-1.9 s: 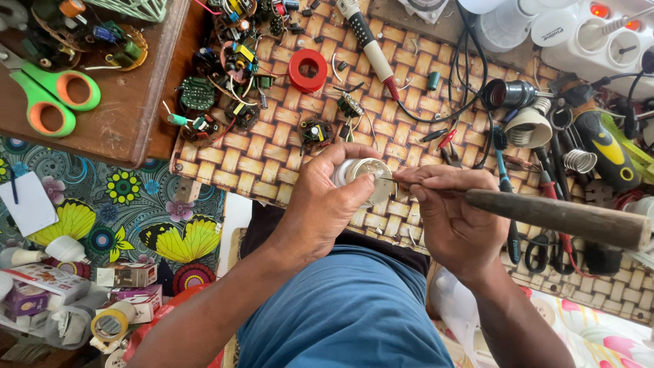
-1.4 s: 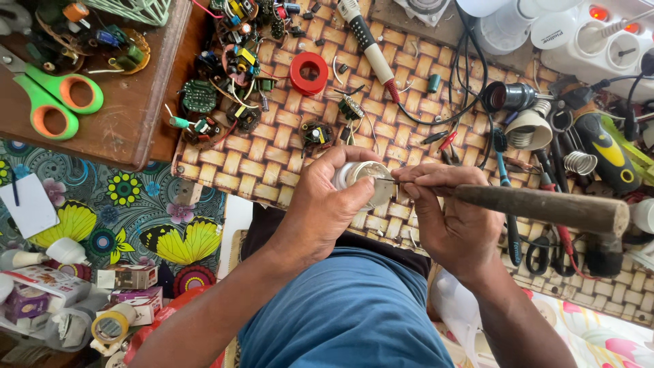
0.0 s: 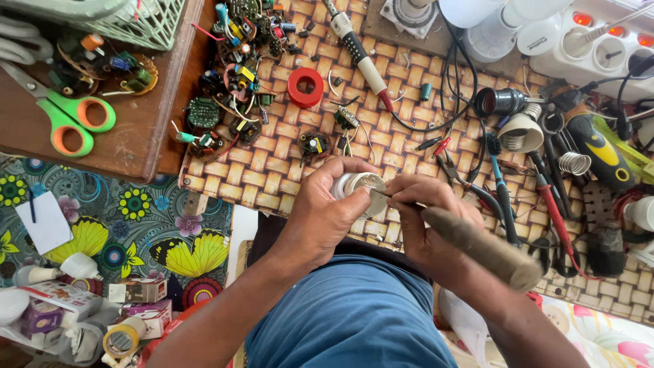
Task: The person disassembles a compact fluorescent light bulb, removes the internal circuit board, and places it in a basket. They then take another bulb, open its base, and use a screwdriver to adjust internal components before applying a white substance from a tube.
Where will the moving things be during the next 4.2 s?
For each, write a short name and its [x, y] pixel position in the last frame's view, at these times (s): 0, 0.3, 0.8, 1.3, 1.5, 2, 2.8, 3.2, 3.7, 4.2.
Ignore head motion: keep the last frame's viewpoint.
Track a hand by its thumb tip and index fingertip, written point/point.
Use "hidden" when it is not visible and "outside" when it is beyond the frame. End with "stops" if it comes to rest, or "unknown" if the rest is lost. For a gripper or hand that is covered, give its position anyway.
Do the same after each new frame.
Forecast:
wooden-handled scraping knife: [460, 233] [504, 201] [483, 212] [494, 204] [484, 206] [466, 220] [473, 207] [485, 188] [480, 188] [488, 181]

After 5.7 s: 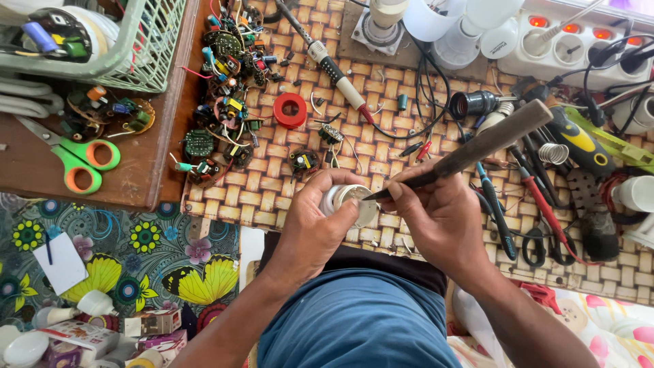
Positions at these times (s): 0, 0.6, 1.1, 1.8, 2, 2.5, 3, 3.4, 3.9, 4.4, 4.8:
white spiral CFL bulb with open base: [349, 203] [361, 226] [391, 236] [428, 238] [442, 240] [446, 243] [468, 215] [525, 200] [587, 238] [565, 249] [566, 255]
wooden-handled scraping knife: [462, 157] [474, 182] [512, 217] [543, 211] [557, 220] [562, 240] [568, 181] [464, 148] [475, 161] [592, 173] outside
left hand: [355, 206]/[359, 185] [349, 199]/[373, 197] [383, 207]/[403, 207] [423, 212]/[437, 212] [441, 212]/[455, 212] [448, 217]/[453, 217] [460, 192]/[473, 181] [546, 235]/[539, 175] [614, 281]/[601, 215] [596, 293]/[580, 224] [595, 294]/[590, 229]
right hand: [394, 187]/[397, 182] [399, 208]/[406, 198] [432, 225]/[439, 220] [467, 224]/[471, 217] [481, 226]/[484, 219] [483, 236]/[489, 233] [540, 215]/[557, 197] [508, 202]/[516, 183] [506, 221]/[513, 195] [569, 222]/[576, 213] [621, 245]/[635, 240]

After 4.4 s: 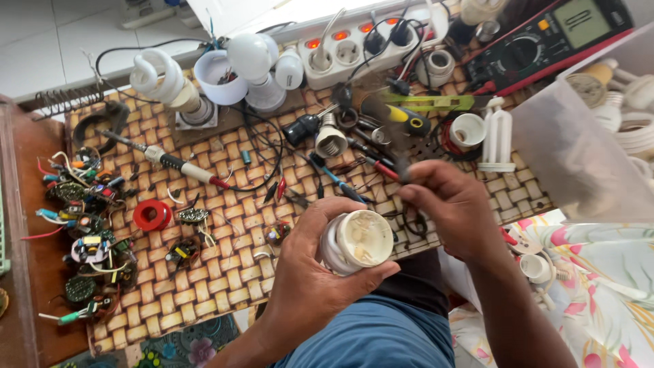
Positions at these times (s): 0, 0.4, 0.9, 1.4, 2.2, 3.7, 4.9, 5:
white spiral CFL bulb with open base: [357, 241] [358, 246] [356, 246] [353, 251] [345, 253] [338, 257] [355, 240] [367, 235]
wooden-handled scraping knife: [393, 148] [484, 143] [460, 149] [466, 154] [471, 181] [459, 188] [378, 162] [382, 162]
left hand: [394, 266]/[361, 214] [394, 267]/[364, 216] [390, 265]/[362, 219] [387, 268]/[357, 222] [376, 275]/[356, 228] [367, 280]/[352, 236] [386, 264]/[364, 212] [397, 258]/[379, 206]
right hand: [401, 195]/[403, 184] [409, 209]/[415, 200] [393, 215]/[399, 204] [384, 220]/[392, 207] [386, 228]/[388, 224] [376, 234]/[380, 233] [396, 203]/[394, 170] [396, 201]/[398, 173]

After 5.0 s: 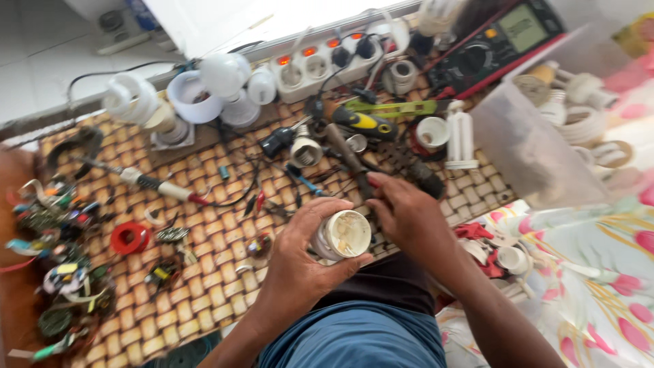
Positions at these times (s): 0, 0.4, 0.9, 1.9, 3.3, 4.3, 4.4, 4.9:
white spiral CFL bulb with open base: [341, 235] [451, 153] [615, 32] [570, 48] [315, 217] [309, 225] stops
small white glue bottle with nozzle: hidden outside outside outside [371, 177] [341, 190] stops
left hand: [371, 255]/[350, 207] [482, 180]/[460, 130] outside/[617, 20] [594, 74]/[578, 25] [344, 230]/[315, 193] [340, 239]/[311, 204] stops
right hand: [371, 203]/[371, 177] [503, 142]/[504, 123] outside outside [389, 182]/[382, 170] [369, 191]/[357, 183] stops

